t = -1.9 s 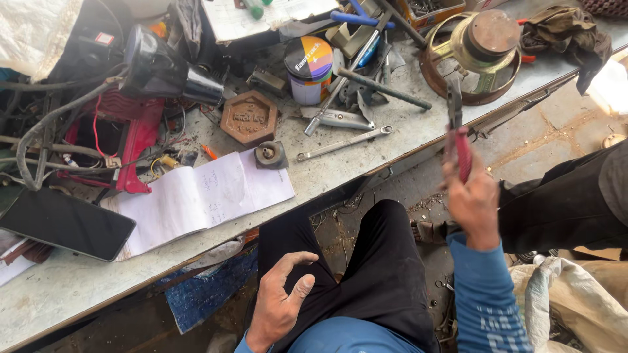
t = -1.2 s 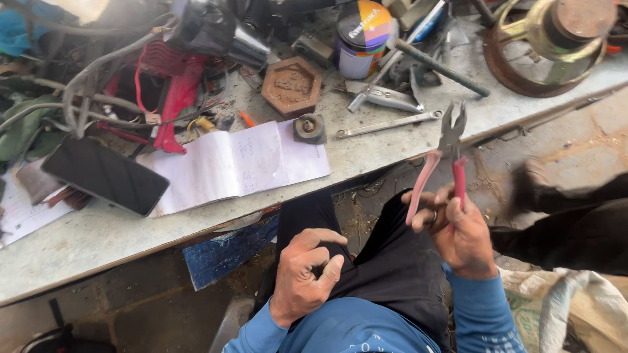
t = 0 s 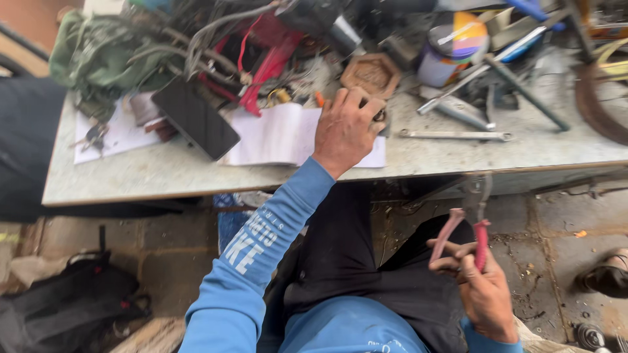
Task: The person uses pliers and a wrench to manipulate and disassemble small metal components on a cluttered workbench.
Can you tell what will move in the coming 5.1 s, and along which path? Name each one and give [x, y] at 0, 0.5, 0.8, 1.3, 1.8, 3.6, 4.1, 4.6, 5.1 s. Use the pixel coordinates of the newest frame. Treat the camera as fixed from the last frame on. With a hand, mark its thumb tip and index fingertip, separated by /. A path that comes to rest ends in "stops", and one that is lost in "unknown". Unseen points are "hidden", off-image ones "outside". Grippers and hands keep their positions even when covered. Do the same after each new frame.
red-handled pliers: [469, 221] [451, 226] [425, 221] [421, 224] [417, 233] hidden [418, 257] [412, 259] [411, 268]
small round metal part with shaft: [377, 116] [409, 133] [410, 157] [400, 164] [397, 175] [420, 192] [398, 185] [401, 198] [400, 218]
left hand: [382, 126]/[382, 105] [404, 123]/[394, 124] [414, 155]/[419, 135] [408, 184]/[411, 142] [398, 189]/[411, 155] [420, 213]/[430, 194] [394, 179]/[402, 176] [395, 198]/[412, 187] [390, 221]/[401, 223]
right hand: [467, 254]/[458, 251] [453, 272]/[444, 267] [427, 265]/[419, 238] [419, 261]/[422, 225] [419, 269]/[418, 235] [386, 258]/[380, 235] [429, 303]/[389, 271] [436, 305]/[384, 270] [434, 312]/[386, 278]

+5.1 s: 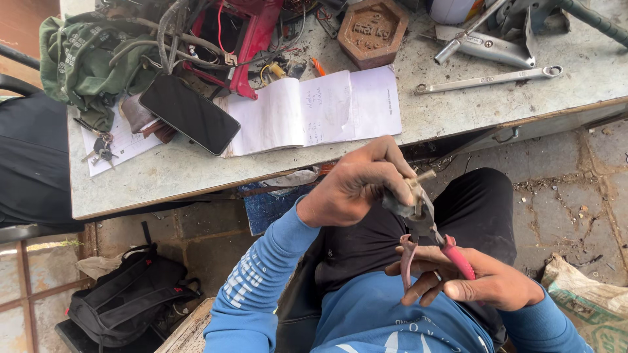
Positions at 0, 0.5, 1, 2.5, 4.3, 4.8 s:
red-handled pliers: [427, 243] [431, 240] [440, 230] [399, 224] hidden [369, 188]
small round metal part with shaft: [405, 196] [404, 200] [405, 190] [370, 170] hidden [391, 132]
left hand: [396, 200]/[406, 203] [389, 216]/[407, 195] [389, 196]/[416, 194] [380, 250]/[428, 227] [414, 233]/[402, 210] [377, 208]/[363, 181]
right hand: [454, 291]/[402, 254] [451, 278]/[407, 248] [442, 269]/[417, 244] [411, 266]/[383, 232] unknown

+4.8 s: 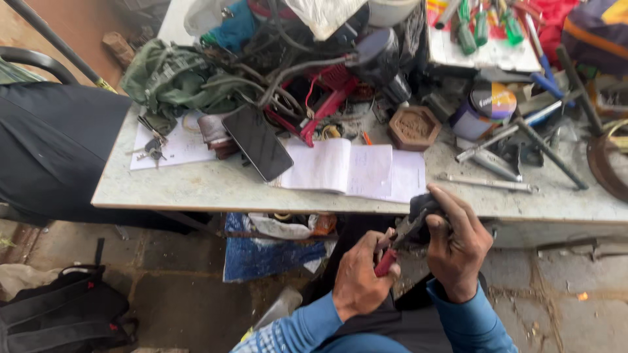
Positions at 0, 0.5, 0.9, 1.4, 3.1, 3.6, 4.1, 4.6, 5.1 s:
red-handled pliers: [391, 251] [385, 250] [386, 246] [380, 234] [373, 224] [369, 231] [374, 230] [389, 249] [396, 257]
small round metal part with shaft: [424, 210] [407, 204] [406, 204] [398, 194] [389, 180] [383, 186] [389, 184] [415, 205] [427, 213]
left hand: [396, 268]/[387, 245] [383, 272]/[385, 248] [380, 269]/[384, 230] [390, 264]/[377, 246] [376, 254]/[373, 237] [373, 256]/[369, 243] [376, 256]/[373, 243] [384, 276]/[388, 256] [392, 288]/[396, 255]
right hand: [429, 211]/[434, 192] [412, 210]/[417, 185] [422, 216]/[414, 182] [405, 205]/[403, 177] unknown

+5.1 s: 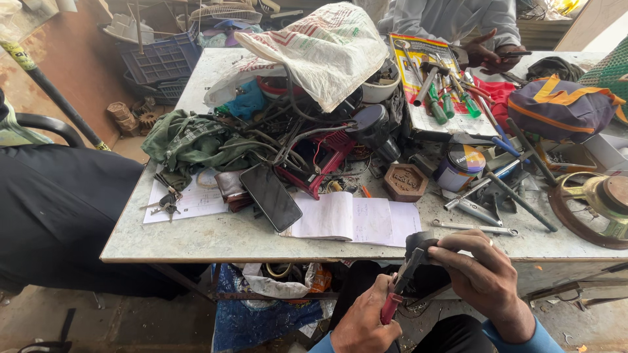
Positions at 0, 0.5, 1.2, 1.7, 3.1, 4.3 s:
red-handled pliers: [394, 292] [388, 288] [379, 280] [384, 277] [392, 269] [436, 279]
small round metal part with shaft: [421, 247] [408, 240] [395, 242] [402, 242] [406, 234] [448, 247]
long T-handle socket wrench: [488, 180] [488, 180] [488, 180] [488, 180] [531, 150] [566, 200]
left hand: [394, 325]/[394, 290] [394, 316]/[391, 286] [391, 307]/[387, 304] [382, 278]/[390, 292] [412, 293]/[400, 293] [454, 301]/[444, 303]
right hand: [434, 258]/[431, 250] [425, 249]/[422, 241] [471, 236]/[471, 223] [550, 212]/[552, 202] [589, 132]/[595, 128] outside

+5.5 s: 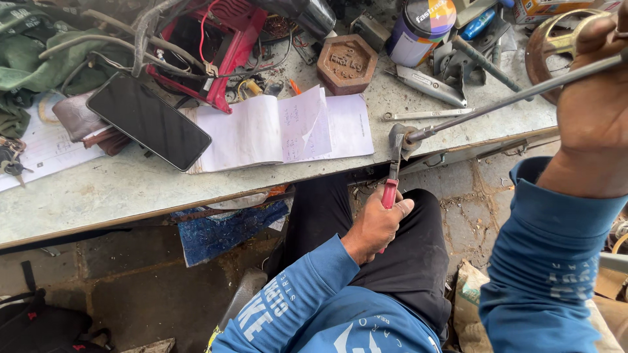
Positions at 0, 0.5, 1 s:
long T-handle socket wrench: [525, 95] [507, 100] [522, 102]
right hand: outside/[625, 53] outside outside

